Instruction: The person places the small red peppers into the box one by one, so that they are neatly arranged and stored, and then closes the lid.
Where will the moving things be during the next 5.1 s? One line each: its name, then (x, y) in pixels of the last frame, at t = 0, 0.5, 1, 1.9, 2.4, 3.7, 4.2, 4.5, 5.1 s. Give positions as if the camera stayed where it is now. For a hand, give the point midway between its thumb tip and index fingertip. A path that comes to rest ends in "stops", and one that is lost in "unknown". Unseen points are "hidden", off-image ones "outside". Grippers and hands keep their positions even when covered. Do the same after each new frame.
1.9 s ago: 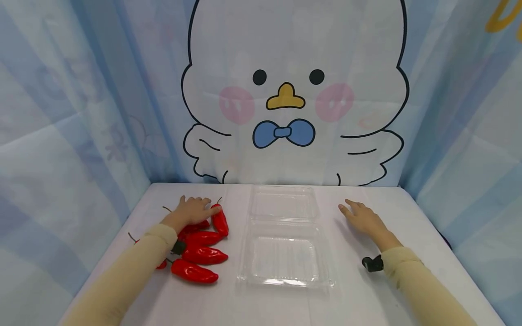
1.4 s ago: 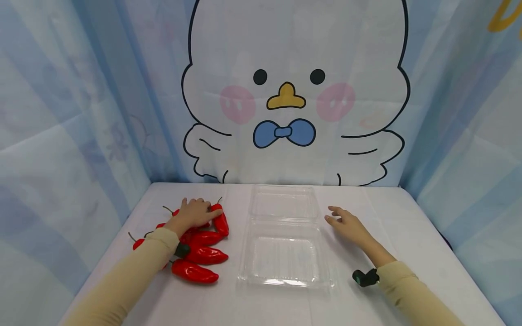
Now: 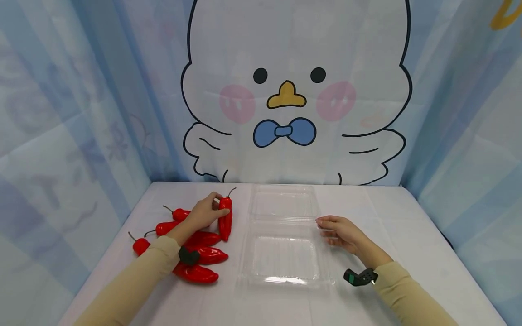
red chili pepper: (225, 218) (230, 215) (237, 219) (265, 232) (276, 250) (283, 264) (282, 268) stops
left hand: (227, 205) (232, 203) (242, 209) (271, 231) (280, 250) (288, 264) stops

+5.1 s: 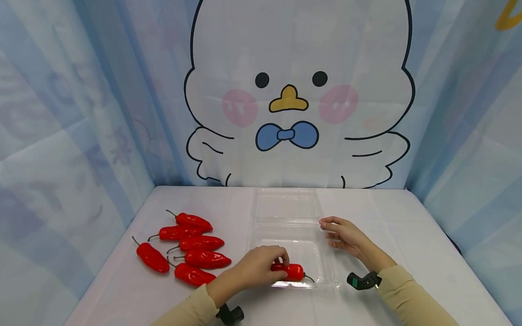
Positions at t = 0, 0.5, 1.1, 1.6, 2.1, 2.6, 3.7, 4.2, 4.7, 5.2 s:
left hand: (289, 271) (287, 270) (285, 269) (276, 267) (259, 263) (237, 261) (224, 263) stops

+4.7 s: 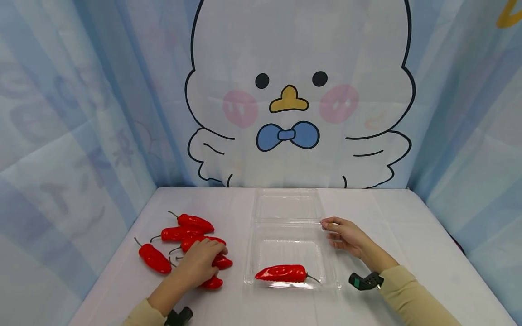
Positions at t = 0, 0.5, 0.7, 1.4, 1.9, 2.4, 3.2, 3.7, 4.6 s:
red chili pepper: (210, 261) (210, 261) (211, 260) (217, 245) (216, 242) (214, 234) (235, 229) (256, 240) (274, 248)
left hand: (226, 263) (226, 265) (227, 263) (230, 244) (228, 239) (224, 234) (228, 239) (245, 248) (265, 251)

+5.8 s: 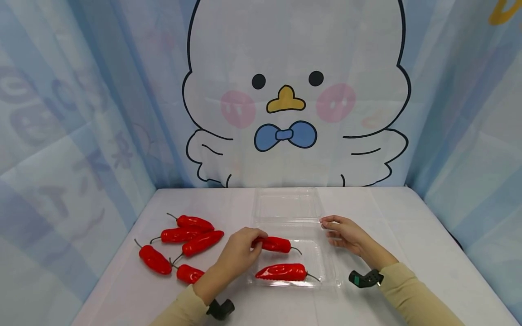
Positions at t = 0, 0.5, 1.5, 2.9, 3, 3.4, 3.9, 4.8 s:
red chili pepper: (272, 244) (282, 253) (285, 258) stops
left hand: (269, 242) (277, 250) (279, 260) (257, 260) (254, 261) (244, 264) (222, 263) (195, 264)

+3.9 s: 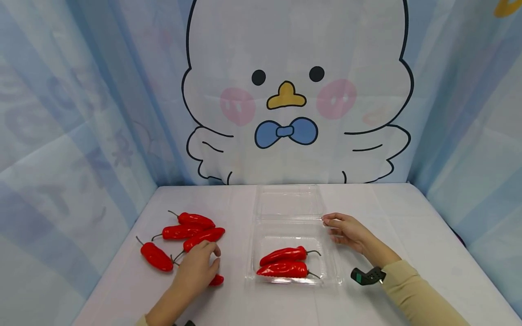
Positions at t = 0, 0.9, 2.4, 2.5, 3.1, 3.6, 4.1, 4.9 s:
red chili pepper: (200, 274) (202, 275) (197, 280) (197, 280) (195, 267) (197, 263) (200, 259) (214, 251)
left hand: (223, 260) (197, 261) (204, 262) (205, 261) (206, 259) (207, 259) (209, 258) (224, 251)

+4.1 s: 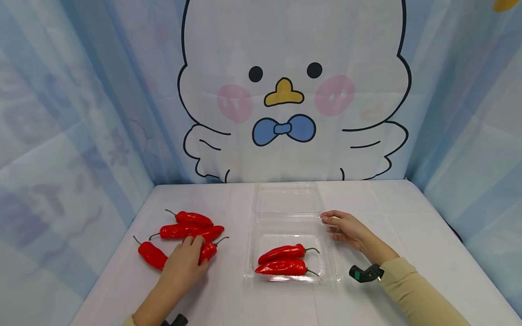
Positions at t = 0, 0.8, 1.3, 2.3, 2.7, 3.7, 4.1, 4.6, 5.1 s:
red chili pepper: (198, 258) (212, 251) (227, 247) (246, 240) (256, 239) (273, 236) (279, 236) (282, 239) (280, 240)
left hand: (207, 257) (222, 249) (237, 247) (256, 239) (264, 238) (280, 235) (286, 236) (286, 239) (282, 241)

